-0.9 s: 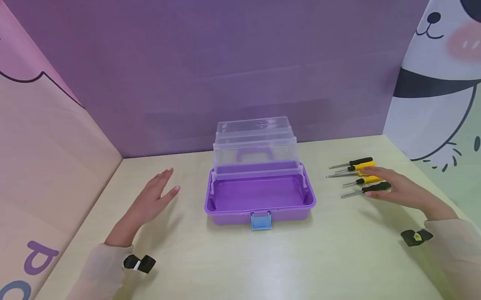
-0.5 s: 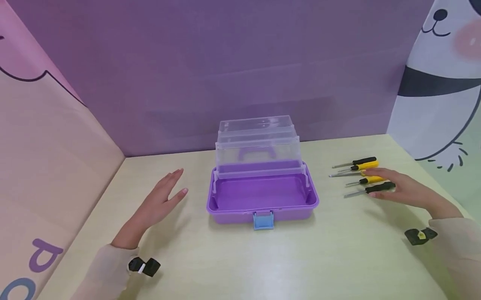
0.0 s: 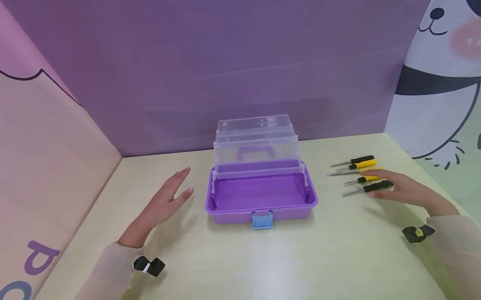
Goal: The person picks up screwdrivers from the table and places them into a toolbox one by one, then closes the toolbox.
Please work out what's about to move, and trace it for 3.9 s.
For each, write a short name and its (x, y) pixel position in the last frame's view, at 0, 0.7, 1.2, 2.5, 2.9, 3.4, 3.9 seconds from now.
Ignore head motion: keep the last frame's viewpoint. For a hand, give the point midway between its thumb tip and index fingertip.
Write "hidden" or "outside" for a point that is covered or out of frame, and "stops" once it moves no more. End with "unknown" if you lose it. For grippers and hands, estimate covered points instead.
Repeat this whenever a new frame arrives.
left hand: (186, 178) (195, 183) (198, 187) (204, 194) unknown
right hand: (355, 184) (361, 185) (363, 185) (369, 184) stops

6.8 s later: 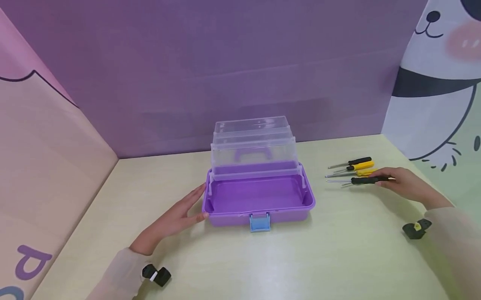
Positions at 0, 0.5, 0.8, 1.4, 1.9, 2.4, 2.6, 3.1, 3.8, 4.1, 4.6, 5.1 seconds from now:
black-handled screwdriver: (357, 181) (353, 174) (351, 170) (348, 165) (344, 163) (337, 163) (334, 163) (325, 164) (311, 164) (307, 164) (299, 162) (291, 161)
right hand: (363, 181) (359, 175) (358, 172) (355, 166) (351, 165) (344, 164) (341, 165) (331, 165) (318, 163) (314, 163) (305, 161) (298, 160)

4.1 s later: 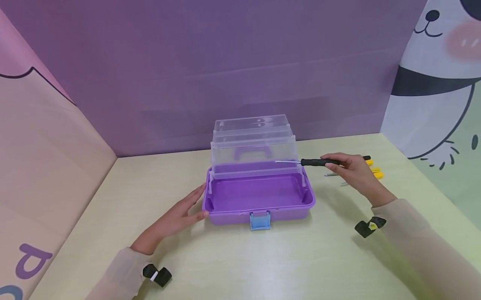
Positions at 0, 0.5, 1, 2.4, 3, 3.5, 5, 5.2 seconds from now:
black-handled screwdriver: (307, 163) (299, 161) (291, 160) (280, 158) (274, 159) (269, 161) (260, 161) (259, 162)
right hand: (314, 162) (305, 160) (298, 159) (287, 157) (282, 157) (276, 157) (267, 158) (265, 159)

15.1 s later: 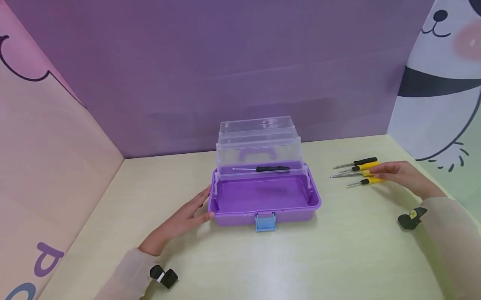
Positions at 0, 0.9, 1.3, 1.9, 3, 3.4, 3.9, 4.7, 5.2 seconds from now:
yellow-handled screwdriver with black collar: (368, 182) (368, 182) (368, 182) (367, 181) (368, 180) (366, 181) (367, 182) (363, 176) (356, 167)
right hand: (362, 172) (363, 172) (365, 173) (366, 176) (366, 182) (367, 183) (367, 183) (362, 178) (356, 171)

